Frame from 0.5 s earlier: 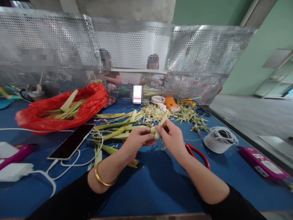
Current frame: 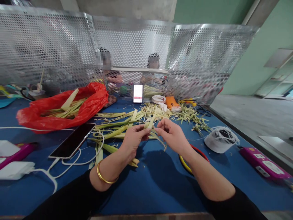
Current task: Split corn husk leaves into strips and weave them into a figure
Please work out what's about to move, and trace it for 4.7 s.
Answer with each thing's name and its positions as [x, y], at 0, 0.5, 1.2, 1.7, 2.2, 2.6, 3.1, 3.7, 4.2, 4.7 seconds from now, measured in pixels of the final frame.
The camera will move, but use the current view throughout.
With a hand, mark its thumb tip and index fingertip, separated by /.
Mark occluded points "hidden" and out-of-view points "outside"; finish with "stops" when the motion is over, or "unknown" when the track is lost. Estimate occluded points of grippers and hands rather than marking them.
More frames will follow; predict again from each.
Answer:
partly woven corn husk figure: [152, 130] [152, 130] [152, 130] [154, 133] [159, 143] [163, 146] [160, 141] [156, 135] [158, 136] [149, 128]
left hand: [154, 129]/[152, 128] [155, 130]/[153, 129] [154, 129]/[152, 129] [155, 134]/[157, 134] [157, 145]/[158, 148] [166, 145]/[162, 152] [167, 143]/[159, 149] [164, 138]/[160, 142] [166, 138]/[160, 146] [154, 124]/[152, 133]
right hand: [155, 128]/[157, 129] [158, 127]/[161, 133] [157, 126]/[162, 135] [156, 128]/[157, 128] [160, 125]/[160, 129] [164, 121]/[165, 125] [168, 119]/[168, 119] [155, 126]/[161, 134] [161, 122]/[164, 129] [158, 125]/[157, 126]

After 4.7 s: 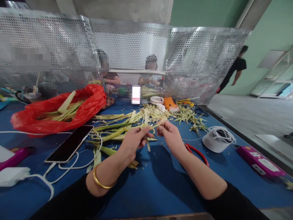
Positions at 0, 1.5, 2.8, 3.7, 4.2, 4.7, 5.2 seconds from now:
partly woven corn husk figure: [148, 129] [144, 127] [154, 134] [156, 142] [159, 143] [159, 145] [158, 138]
left hand: [152, 126]/[151, 135] [149, 123]/[149, 129] [160, 134]/[152, 145] [165, 147]/[157, 154] [163, 139]/[156, 155] [163, 150]/[155, 157] [161, 136]/[162, 143]
right hand: [157, 126]/[156, 128] [148, 136]/[150, 144] [154, 127]/[154, 133] [152, 134]/[155, 141] [155, 128]/[160, 135] [154, 130]/[157, 137] [163, 120]/[162, 118]

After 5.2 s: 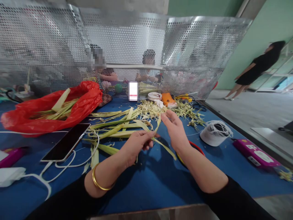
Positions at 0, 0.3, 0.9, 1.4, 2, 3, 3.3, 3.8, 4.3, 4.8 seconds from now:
partly woven corn husk figure: [155, 134] [152, 133] [150, 131] [144, 122] [141, 122] [147, 127] [148, 127] [150, 129] [154, 130] [154, 130]
left hand: [157, 131]/[159, 139] [155, 129]/[157, 138] [153, 128]/[154, 132] [149, 123]/[147, 124] [143, 118]/[144, 124] [148, 122]/[147, 131] [152, 126]/[149, 131] [154, 127]/[155, 132] [158, 132]/[156, 137] [156, 130]/[156, 136]
right hand: [159, 116]/[159, 114] [151, 124]/[151, 131] [159, 118]/[158, 119] [147, 130]/[147, 139] [148, 126]/[148, 133] [156, 120]/[157, 124] [155, 120]/[156, 125] [152, 126]/[149, 128] [152, 124]/[154, 130] [154, 120]/[153, 127]

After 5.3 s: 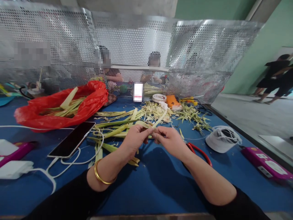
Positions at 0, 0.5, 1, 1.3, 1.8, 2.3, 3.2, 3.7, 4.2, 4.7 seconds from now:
left hand: [157, 129]/[154, 133] [151, 124]/[152, 128] [152, 127]/[151, 133] [152, 130]/[152, 131] [151, 128]/[150, 128] [151, 127]/[151, 126] [153, 130]/[156, 133] [152, 126]/[157, 130] [158, 130]/[159, 135] [161, 134]/[159, 138]
right hand: [153, 135]/[158, 143] [154, 129]/[152, 130] [153, 134]/[158, 143] [154, 132]/[156, 138] [153, 132]/[156, 140] [154, 130]/[154, 136] [152, 132]/[152, 137] [156, 128]/[151, 125] [156, 127]/[156, 131] [158, 125]/[159, 132]

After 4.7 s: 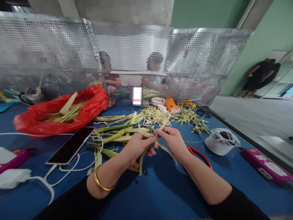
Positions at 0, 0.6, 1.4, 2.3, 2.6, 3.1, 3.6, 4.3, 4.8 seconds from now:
partly woven corn husk figure: [154, 137] [157, 143] [152, 130] [151, 129] [150, 131] [154, 135] [154, 135] [153, 138] [153, 140]
left hand: [160, 138]/[159, 141] [160, 149]/[164, 152] [156, 131]/[158, 131] [151, 127]/[151, 129] [154, 131]/[152, 133] [157, 134]/[156, 136] [157, 137]/[157, 137] [156, 139]/[157, 142] [157, 139]/[156, 143]
right hand: [157, 129]/[158, 136] [154, 135]/[155, 139] [149, 138]/[148, 145] [157, 131]/[156, 132] [155, 135]/[156, 142] [156, 128]/[157, 133] [156, 131]/[155, 134] [155, 131]/[155, 134] [158, 125]/[159, 131]

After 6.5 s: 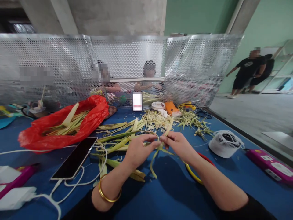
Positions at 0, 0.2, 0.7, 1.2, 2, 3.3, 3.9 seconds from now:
partly woven corn husk figure: [160, 145] [157, 143] [156, 146] [156, 152] [154, 141] [158, 141] [152, 143]
left hand: [157, 141]/[158, 139] [160, 142]/[161, 149] [161, 142]/[161, 150] [162, 150]/[162, 159] [158, 143]/[158, 142] [163, 144]/[162, 141] [152, 138]/[151, 140]
right hand: [160, 136]/[161, 143] [161, 136]/[159, 136] [161, 141]/[159, 141] [157, 147]/[158, 151] [159, 143]/[158, 145] [160, 138]/[166, 145] [158, 146]/[151, 144]

